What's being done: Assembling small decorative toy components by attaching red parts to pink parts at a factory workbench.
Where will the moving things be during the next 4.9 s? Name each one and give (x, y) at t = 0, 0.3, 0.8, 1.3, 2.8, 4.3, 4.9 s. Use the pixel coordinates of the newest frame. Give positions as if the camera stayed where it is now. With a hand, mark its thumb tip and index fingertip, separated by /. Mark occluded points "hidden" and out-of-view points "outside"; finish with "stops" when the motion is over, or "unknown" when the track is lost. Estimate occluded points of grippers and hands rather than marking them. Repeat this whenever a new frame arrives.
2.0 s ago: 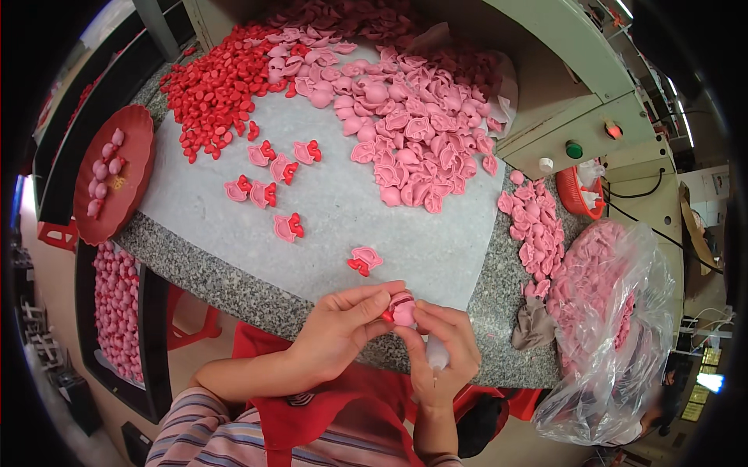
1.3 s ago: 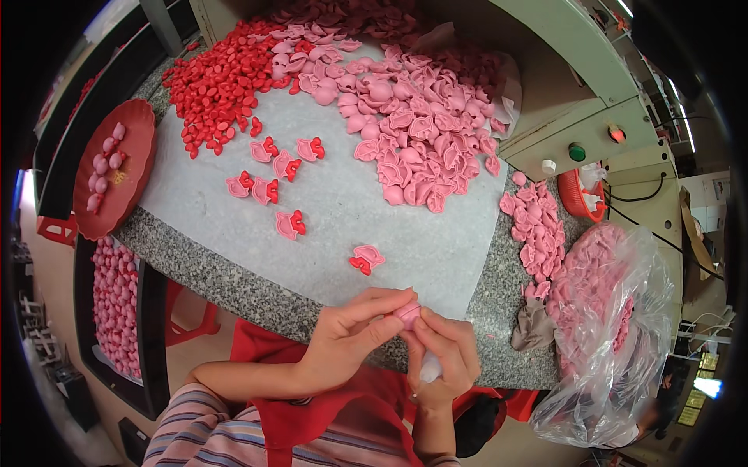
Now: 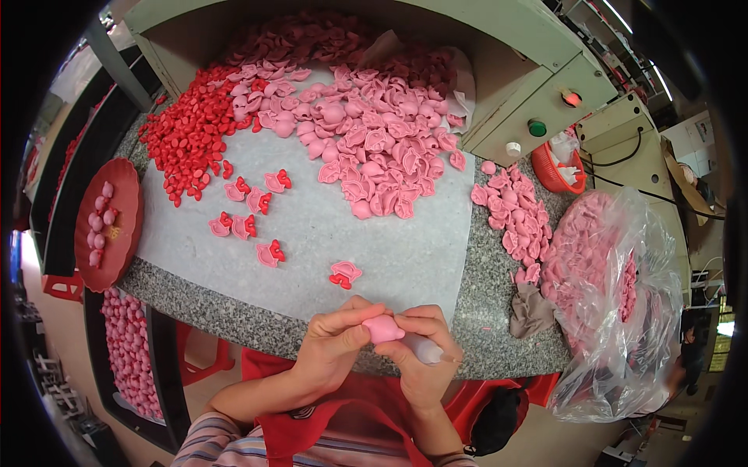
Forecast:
small glue bottle: (425, 349) (434, 345) (415, 343) (405, 344) (422, 346) (412, 331) (407, 332)
round pink toy with red feet: (382, 329) (386, 339) (374, 312) (372, 314) (373, 315) (370, 322) (371, 326)
left hand: (367, 332)/(381, 308) (375, 354)/(380, 319) (367, 322)/(377, 289) (360, 317)/(376, 295) (375, 337)/(379, 295) (375, 334)/(376, 313) (374, 335)/(374, 319)
right hand: (371, 347)/(396, 322) (382, 352)/(397, 323) (365, 338)/(392, 299) (359, 332)/(378, 306) (388, 325)/(393, 311) (378, 327)/(383, 305) (376, 333)/(371, 296)

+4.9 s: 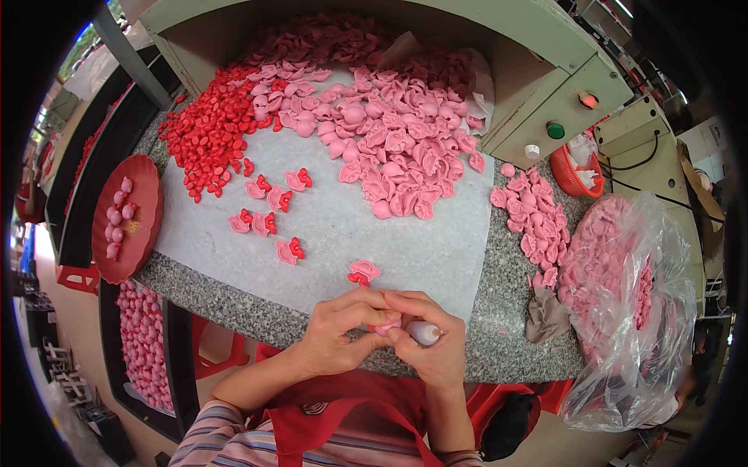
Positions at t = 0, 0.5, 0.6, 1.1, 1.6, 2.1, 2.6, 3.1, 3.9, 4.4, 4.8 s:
small glue bottle: (423, 333) (433, 321) (436, 324) (424, 338) (444, 309) (438, 314) (406, 311) (403, 305) (437, 332) (458, 347) (422, 376)
round pink toy with red feet: (388, 325) (381, 308) (373, 284) (389, 299) (389, 300) (371, 278) (356, 280) (136, 205) (124, 198) stops
pink toy half with red feet: (298, 180) (298, 180) (298, 180) (298, 180) (298, 180) (298, 180) (298, 180) (298, 180) (403, 295) (392, 294) (389, 297)
left hand: (390, 335)/(392, 319) (388, 322)/(389, 295) (372, 296)/(381, 275) (366, 300)/(389, 277) (371, 290)/(385, 280) (353, 267)/(381, 264) (347, 274)/(372, 270) (157, 191)/(141, 175) (397, 305)/(402, 256) (361, 272)/(394, 268) (357, 279)/(389, 273)
right hand: (392, 332)/(389, 296) (392, 323)/(394, 288) (393, 320)/(400, 289) (395, 311)/(404, 300) (407, 296)/(410, 290) (398, 302)/(404, 276) (365, 304)/(379, 265) (366, 297)/(372, 268) (409, 326)/(413, 286) (435, 349)/(461, 318) (404, 364)/(421, 347)

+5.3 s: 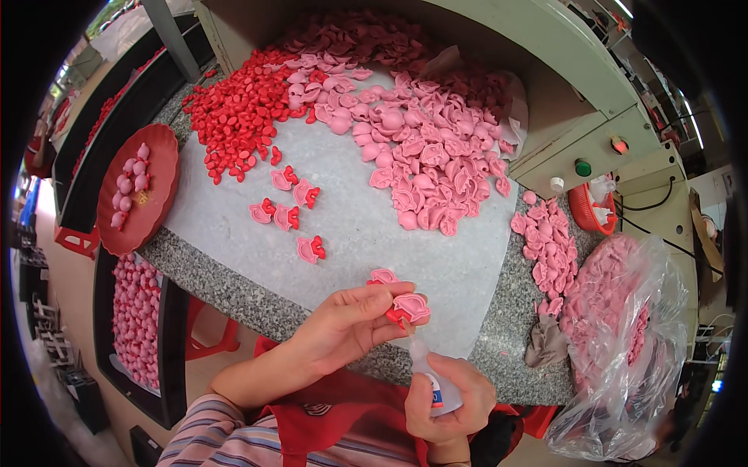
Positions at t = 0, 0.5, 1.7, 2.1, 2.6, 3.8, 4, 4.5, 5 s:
small glue bottle: (435, 384) (436, 385) (442, 384) (453, 382) (459, 379) (446, 379) (439, 381) (431, 384) (433, 387)
pink toy half with red feet: (409, 309) (409, 315) (402, 315) (397, 313) (397, 306) (394, 299) stops
left hand: (384, 291)/(412, 288) (386, 293)/(414, 290) (379, 300)/(405, 288) (375, 298)/(400, 285) (373, 292)/(401, 282) (368, 289)/(391, 270) (368, 287)/(392, 269) (370, 283)/(392, 270) (373, 286)/(395, 275)
right hand: (421, 377)/(433, 359) (423, 378)/(432, 361) (426, 370)/(447, 355) (434, 368)/(454, 354) (445, 369)/(458, 353) (427, 364)/(448, 350) (422, 367)/(442, 351) (414, 371)/(432, 354) (416, 374)/(434, 359)

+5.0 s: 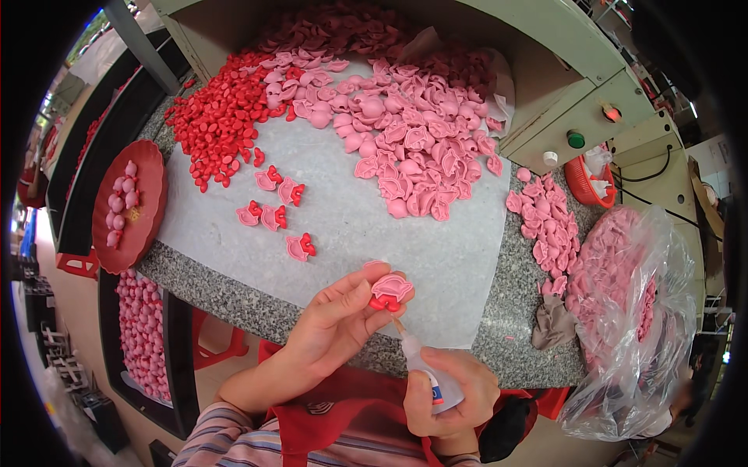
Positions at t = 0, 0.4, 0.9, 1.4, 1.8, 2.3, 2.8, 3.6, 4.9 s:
small glue bottle: (432, 381) (429, 379) (453, 356) (531, 260) (488, 298) (475, 338) (444, 366) (452, 366) (460, 335)
pink toy half with red feet: (390, 292) (394, 296) (385, 291) (401, 308) (404, 304) (406, 307) (405, 317) (407, 342) (403, 328)
plain pink toy half shell: hidden hidden hidden hidden (453, 299) (447, 306) (412, 321) (411, 343) (406, 330)
left hand: (363, 280)/(387, 266) (367, 285)/(391, 270) (360, 283)/(380, 263) (380, 296)/(397, 283) (383, 290)/(403, 279) (380, 292)/(403, 286) (386, 314)/(406, 295) (400, 356)/(409, 330) (402, 346)/(410, 313)
right hand: (415, 367)/(430, 351) (411, 366)/(429, 349) (443, 348)/(461, 322) (533, 256)/(540, 259) (461, 298)/(460, 302) (451, 316)/(463, 298) (416, 332)/(426, 319) (406, 354)/(421, 331) (411, 336)/(422, 324)

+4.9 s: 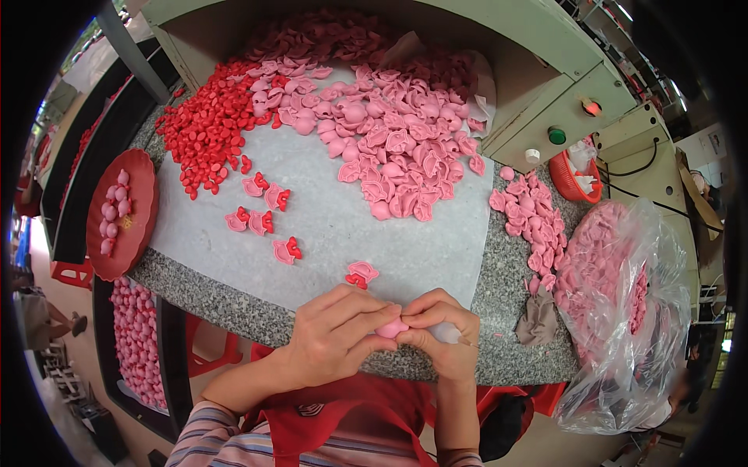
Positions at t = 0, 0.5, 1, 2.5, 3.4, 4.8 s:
small glue bottle: (445, 333) (437, 326) (419, 339) (412, 339) (397, 349) (425, 335)
pink toy half with red feet: (389, 327) (381, 312) (381, 312) (380, 315) (367, 324) (374, 306)
plain pink toy half shell: (392, 328) (381, 313) (375, 313) (373, 315) (361, 326) (369, 309)
left hand: (389, 345)/(394, 312) (391, 337)/(390, 292) (369, 321)/(388, 291) (383, 337)/(383, 301) (381, 346)/(376, 313) (382, 328)/(382, 300)
right hand: (397, 335)/(407, 323) (389, 324)/(399, 307) (374, 331)/(401, 311) (361, 347)/(396, 281) (346, 354)/(376, 289) (387, 321)/(395, 315)

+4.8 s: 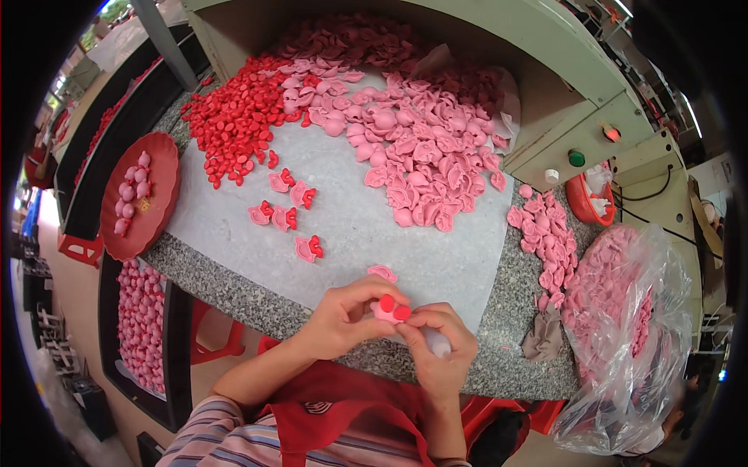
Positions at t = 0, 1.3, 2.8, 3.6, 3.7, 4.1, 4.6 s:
small glue bottle: (437, 342) (432, 327) (451, 331) (442, 381) stops
pink toy half with red feet: (390, 309) (389, 319) (163, 200) stops
pink toy half with red feet: (309, 248) (309, 248) (386, 271) (409, 302) (408, 303) stops
plain pink toy half shell: (385, 312) (390, 320) (163, 200) stops
left hand: (397, 331)/(399, 305) (385, 327)/(383, 303) (370, 284)/(398, 246) (381, 298)/(410, 275) (380, 300)/(407, 276) (379, 301)/(408, 279) (381, 300)/(410, 283)
right hand: (401, 326)/(410, 320) (396, 328)/(400, 306) (429, 329)/(465, 298) (423, 369)/(447, 351) (420, 370)/(444, 351) stops

